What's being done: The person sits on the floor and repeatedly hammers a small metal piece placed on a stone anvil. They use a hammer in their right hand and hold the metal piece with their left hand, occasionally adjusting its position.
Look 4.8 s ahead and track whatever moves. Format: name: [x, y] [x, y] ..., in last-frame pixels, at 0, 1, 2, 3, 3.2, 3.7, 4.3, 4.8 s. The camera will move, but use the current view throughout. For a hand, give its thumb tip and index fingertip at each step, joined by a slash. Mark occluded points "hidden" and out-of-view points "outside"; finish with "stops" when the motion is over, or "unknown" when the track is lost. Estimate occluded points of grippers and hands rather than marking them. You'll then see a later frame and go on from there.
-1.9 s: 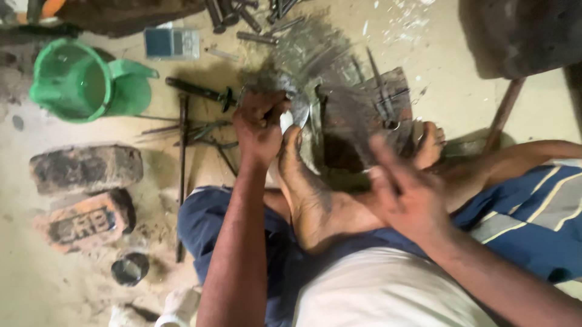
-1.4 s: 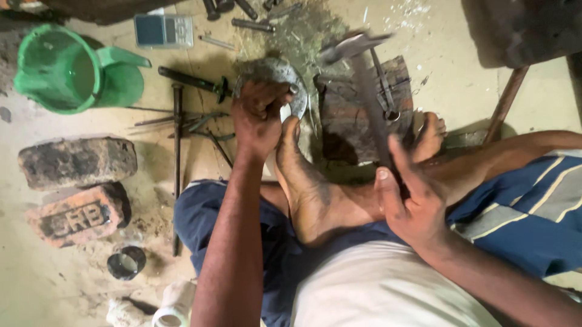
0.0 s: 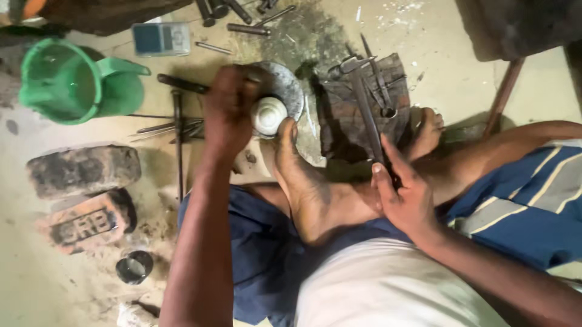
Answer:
hammer with dark handle: [368, 114] [357, 117] [352, 66] [340, 88] [342, 82] [352, 84] [360, 101] [342, 124]
small steel punch: [249, 80] [231, 85] [266, 83] [274, 85] [275, 84] [279, 88] [285, 94] [289, 96]
left hand: [255, 80]/[256, 76] [239, 87]/[226, 68] [269, 89]/[267, 83] [273, 92]/[274, 85] [272, 93]/[274, 85] [274, 96]/[276, 87] [277, 97]/[283, 93] [280, 98]/[286, 92]
right hand: [375, 169]/[382, 138] [373, 173]/[377, 138] [396, 136]/[392, 93] [379, 147]/[379, 109] [378, 150]/[376, 109] [380, 150]/[382, 114] [379, 165]/[384, 131] [374, 176]/[376, 146]

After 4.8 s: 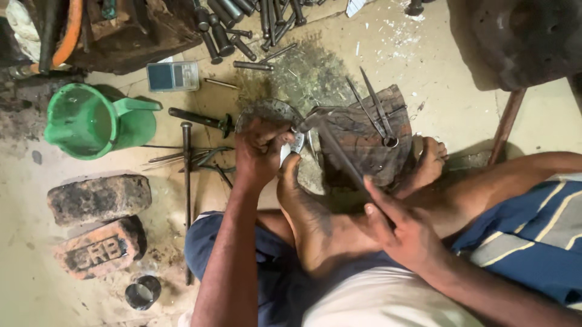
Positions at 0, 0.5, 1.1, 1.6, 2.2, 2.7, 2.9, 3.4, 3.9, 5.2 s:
hammer with dark handle: [344, 160] [379, 144] [344, 171] [345, 154] [335, 93] [331, 126] [325, 146] [357, 133] [366, 142] [355, 135]
small steel punch: [293, 131] [294, 134] [295, 142] [255, 114] [264, 119] [273, 122] [278, 123] [284, 129] [268, 122] [264, 116]
left hand: [284, 133]/[290, 128] [283, 135]/[292, 127] [292, 144]/[293, 136] [259, 120]/[256, 113] [267, 125]/[265, 123] [273, 128]/[273, 123] [277, 130]/[275, 121] [281, 130]/[283, 124] [275, 124]/[281, 127] [263, 121]/[261, 112]
right hand: [377, 211]/[378, 183] [383, 209]/[387, 181] [376, 218]/[377, 188] [373, 210]/[373, 178] [371, 173]/[367, 133] [377, 180]/[376, 148] [381, 187]/[386, 154] [371, 201]/[374, 171] [380, 193]/[383, 163] [385, 191]/[383, 156]

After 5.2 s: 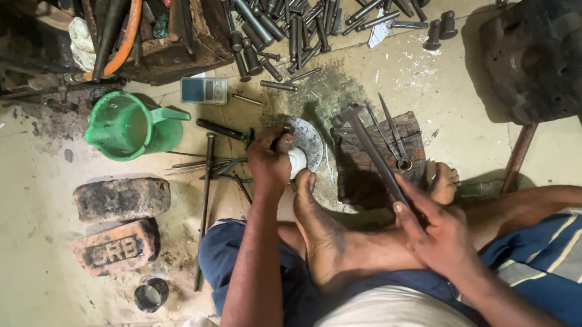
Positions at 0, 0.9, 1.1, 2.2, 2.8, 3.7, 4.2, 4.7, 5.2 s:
hammer with dark handle: [375, 156] [366, 123] [345, 153] [393, 135] [397, 152] [383, 171] [383, 167] [376, 170] [372, 174]
small steel punch: [288, 133] [292, 135] [294, 136] [303, 141] [308, 146] [310, 151] [291, 136] [245, 147] [282, 137]
left hand: [287, 137]/[286, 129] [292, 140]/[291, 131] [292, 142]/[291, 134] [301, 146]/[303, 138] [303, 148]/[305, 142] [302, 149]/[307, 145] [290, 134]/[294, 135] [251, 149]/[255, 148] [283, 141]/[284, 136]
right hand: [401, 211]/[401, 178] [393, 189]/[392, 153] [400, 188]/[400, 154] [400, 210]/[407, 179] [396, 222]/[404, 192] [388, 226]/[393, 200] [394, 219]/[397, 190] stops

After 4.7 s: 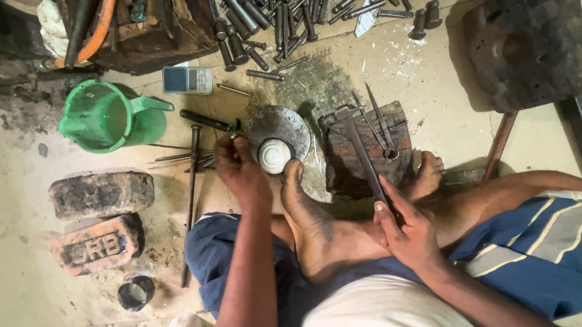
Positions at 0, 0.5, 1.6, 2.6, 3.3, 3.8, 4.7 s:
hammer with dark handle: [364, 158] [360, 161] [333, 140] [347, 145] [376, 137] [342, 168] [345, 147]
small steel punch: [233, 136] [270, 126] [278, 130] [286, 137] [290, 140] [293, 144] [265, 128]
left hand: [239, 138]/[242, 138] [272, 130]/[272, 125] [277, 135]/[278, 129] [283, 140]/[283, 133] [276, 143]/[289, 132] [280, 143]/[292, 139] [266, 132]/[266, 127]
right hand: [380, 209]/[381, 179] [381, 209]/[381, 178] [373, 192]/[367, 158] [375, 206]/[374, 176] [386, 208]/[392, 173] [373, 221]/[374, 193] [378, 202]/[376, 170]

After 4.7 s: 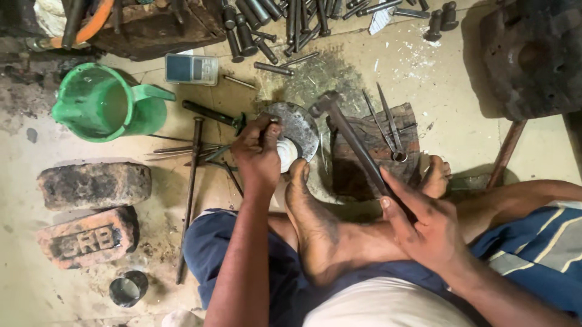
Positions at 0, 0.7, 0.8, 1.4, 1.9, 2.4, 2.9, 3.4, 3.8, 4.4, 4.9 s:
hammer with dark handle: [357, 147] [337, 135] [335, 134] [345, 149] [349, 161] [382, 153] [374, 161] [372, 152] [341, 153] [362, 146] [369, 146]
small steel punch: [274, 123] [279, 124] [280, 125] [290, 129] [295, 134] [261, 126] [248, 121] [285, 125] [287, 129] [290, 130] [294, 135]
left hand: [274, 128]/[274, 122] [277, 130]/[279, 122] [277, 129]/[281, 125] [283, 132]/[287, 125] [292, 137]/[293, 130] [266, 125]/[269, 126] [255, 125]/[255, 119] [284, 128]/[287, 122] [285, 130]/[287, 123] [286, 133]/[289, 127] [287, 137]/[294, 129]
right hand: [389, 205]/[390, 172] [395, 174]/[397, 140] [386, 182]/[382, 148] [387, 197]/[389, 166] [384, 214]/[387, 186] [397, 210]/[400, 181] [394, 214]/[396, 183] [399, 209]/[401, 176] [373, 209]/[369, 176] [381, 215]/[382, 181] [387, 212]/[394, 179]

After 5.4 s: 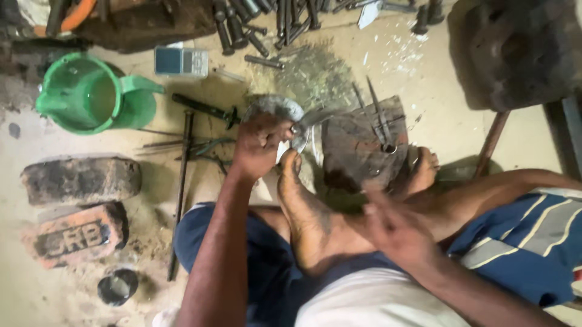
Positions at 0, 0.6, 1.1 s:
hammer with dark handle: [346, 159] [371, 155] [365, 152]
small steel punch: [292, 131] [293, 137] [272, 116]
left hand: [280, 131]/[291, 125] [281, 134]/[293, 129] [274, 117]/[276, 124]

